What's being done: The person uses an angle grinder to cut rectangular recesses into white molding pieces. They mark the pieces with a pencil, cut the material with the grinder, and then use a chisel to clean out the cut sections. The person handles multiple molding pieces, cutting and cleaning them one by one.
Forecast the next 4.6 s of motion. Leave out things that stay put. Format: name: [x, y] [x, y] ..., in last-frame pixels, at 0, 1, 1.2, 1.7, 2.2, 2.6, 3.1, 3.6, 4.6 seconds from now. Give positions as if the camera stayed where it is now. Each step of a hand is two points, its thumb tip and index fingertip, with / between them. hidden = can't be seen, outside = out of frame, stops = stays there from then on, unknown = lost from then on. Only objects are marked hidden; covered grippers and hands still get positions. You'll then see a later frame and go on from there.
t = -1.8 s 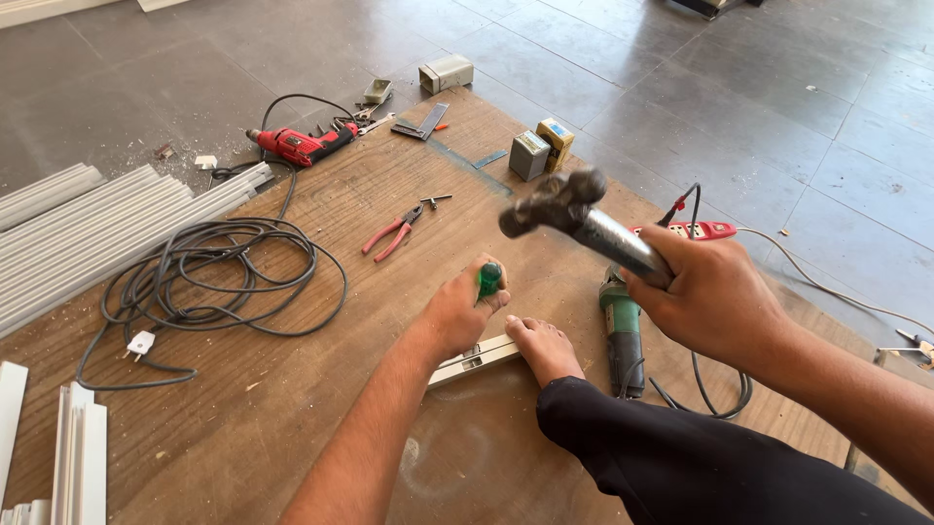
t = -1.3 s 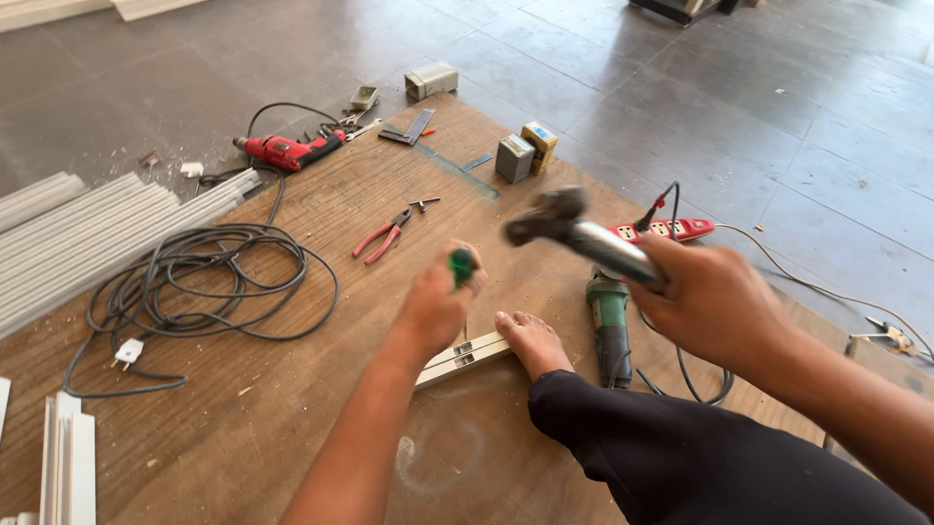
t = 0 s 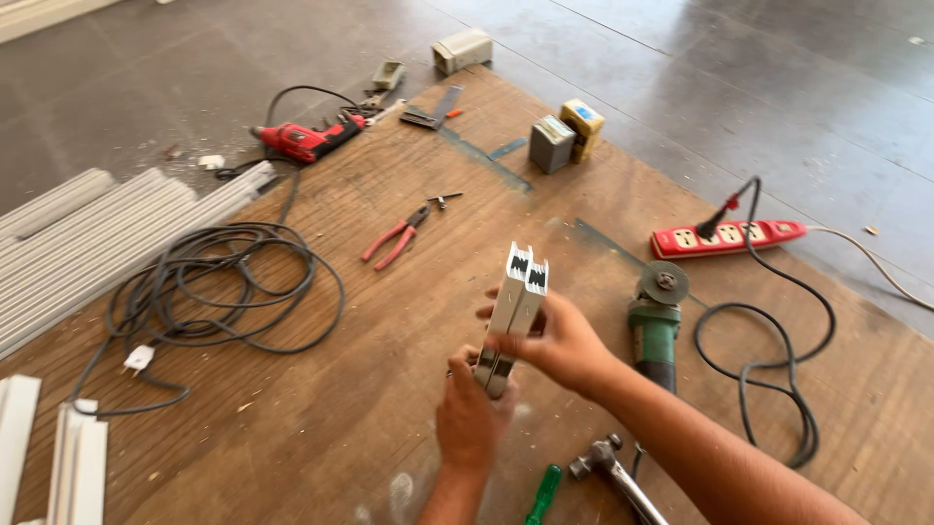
long green-handled screwdriver: [543, 496] [543, 496] [543, 496] [543, 496] [543, 496] [543, 496] outside [811, 471] [829, 497]
short white molding piece: [504, 314] [465, 348] [476, 364] [440, 392] [434, 400] [431, 393] [439, 396] [438, 392] [469, 404]
short white molding piece: [520, 324] [482, 347] [492, 364] [469, 387] [459, 392] [456, 387] [461, 389] [459, 385] [490, 395]
small white rectangular offcut: hidden [489, 375] [497, 383] [603, 364] stops
left hand: [511, 381]/[472, 352] [506, 416]/[481, 392] [511, 434]/[480, 409] [466, 417]/[455, 428] [482, 482]/[461, 410] [481, 477]/[463, 417] [484, 472]/[470, 410] [485, 468]/[469, 412] [514, 476]/[497, 420]
right hand: [494, 345]/[494, 294] [498, 353]/[510, 319] [498, 397]/[504, 388] [483, 434]/[492, 397] [489, 439]/[484, 398] [537, 377]/[533, 361] outside outside/[867, 513] [619, 352]/[648, 356]

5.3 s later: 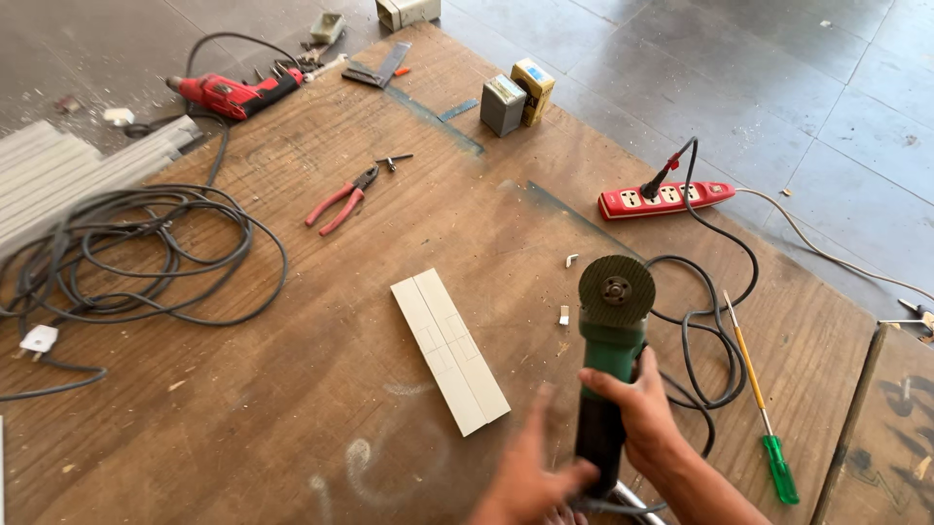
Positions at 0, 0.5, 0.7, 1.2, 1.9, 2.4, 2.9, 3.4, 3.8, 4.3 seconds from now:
short white molding piece: [439, 357] [439, 357] [439, 357] [439, 357] [414, 293] [416, 282] stops
short white molding piece: [461, 346] [461, 346] [461, 346] [461, 346] [433, 286] [435, 275] stops
green and black angle grinder: [609, 372] [562, 411] [559, 410] [546, 400] [559, 324] [507, 284] [497, 285] stops
left hand: [590, 472]/[543, 383] [582, 519]/[578, 446] [580, 520]/[578, 457] [576, 499]/[562, 442] [449, 359]/[454, 337] [447, 350]/[456, 328] stops
right hand: [586, 374]/[608, 348] [600, 365]/[540, 389] [592, 360]/[540, 399] [531, 388]/[534, 391] [539, 304]/[544, 321] [479, 274]/[496, 286] [468, 275]/[488, 286] stops

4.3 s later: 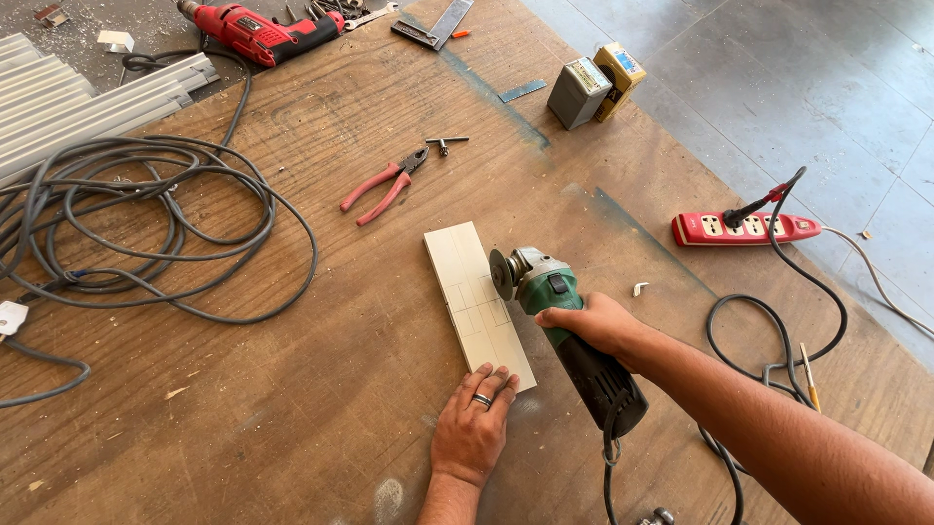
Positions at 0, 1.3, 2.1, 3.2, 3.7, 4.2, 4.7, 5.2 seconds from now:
green and black angle grinder: [574, 332] [571, 333] [571, 336] [575, 349] [578, 355] [581, 355] [590, 345] [583, 338]
right hand: [540, 321]/[561, 331] [537, 324]/[558, 328] [537, 329]/[558, 332] [542, 340]/[562, 345] [546, 346]/[563, 346] [547, 348]/[566, 351] [556, 337]/[577, 342] [549, 331]/[569, 340]

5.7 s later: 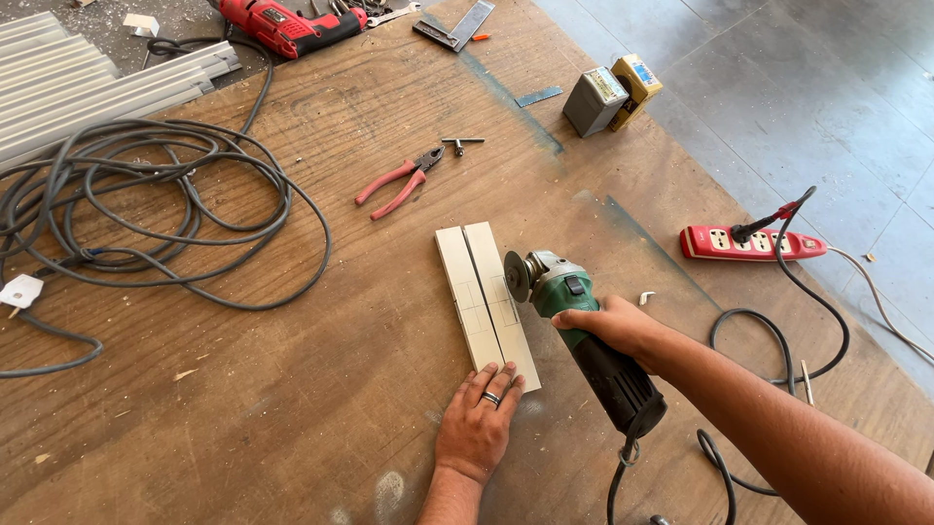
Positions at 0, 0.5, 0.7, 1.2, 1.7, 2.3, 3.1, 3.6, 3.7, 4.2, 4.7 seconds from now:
right hand: [556, 324]/[575, 335] [553, 325]/[571, 335] [552, 325]/[571, 335] [551, 328]/[570, 336] [550, 327]/[571, 337] [553, 320]/[577, 327] [538, 325]/[561, 332] stops

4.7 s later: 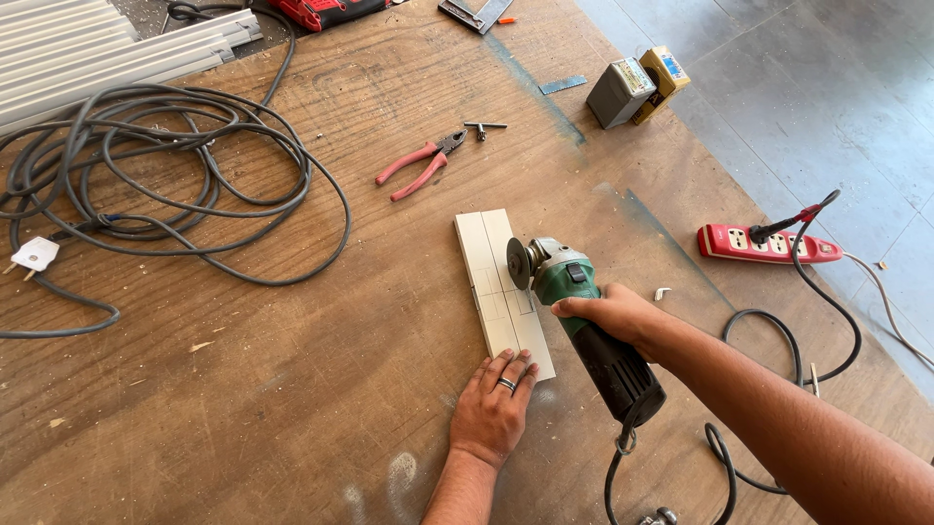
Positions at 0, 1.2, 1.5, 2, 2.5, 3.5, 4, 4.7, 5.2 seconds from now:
green and black angle grinder: [591, 322] [591, 326] [590, 326] [590, 331] [592, 337] [595, 352] [610, 357] [597, 344] [573, 328]
left hand: [523, 385]/[533, 367] [523, 384]/[532, 366] [523, 384]/[532, 366] [523, 383]/[532, 365] [522, 383]/[531, 365] [522, 381]/[532, 364] [522, 381]/[532, 363] [520, 386]/[495, 344] [519, 383]/[494, 345]
right hand: [556, 312]/[579, 324] [556, 315]/[576, 322] [557, 317]/[578, 322] [556, 320]/[578, 328] [557, 326]/[577, 332] [562, 341]/[583, 344] [573, 342]/[592, 351] [563, 327]/[579, 340] [539, 316]/[559, 326]

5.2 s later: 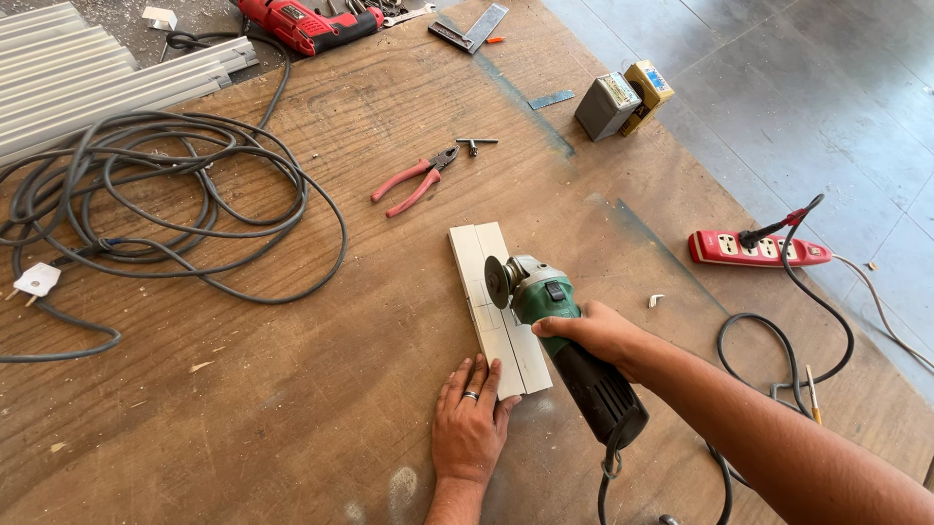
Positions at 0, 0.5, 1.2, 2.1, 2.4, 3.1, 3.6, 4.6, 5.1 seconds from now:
green and black angle grinder: [571, 341] [565, 339] [562, 337] [560, 338] [560, 340] [564, 353] [564, 355] [575, 371] [562, 343]
right hand: [536, 330]/[557, 339] [532, 328]/[554, 340] [527, 327]/[549, 338] [524, 329]/[546, 340] [525, 332]/[547, 339] [530, 344]/[552, 350] [530, 347]/[553, 350] [541, 360]/[560, 365] [526, 332]/[548, 341]

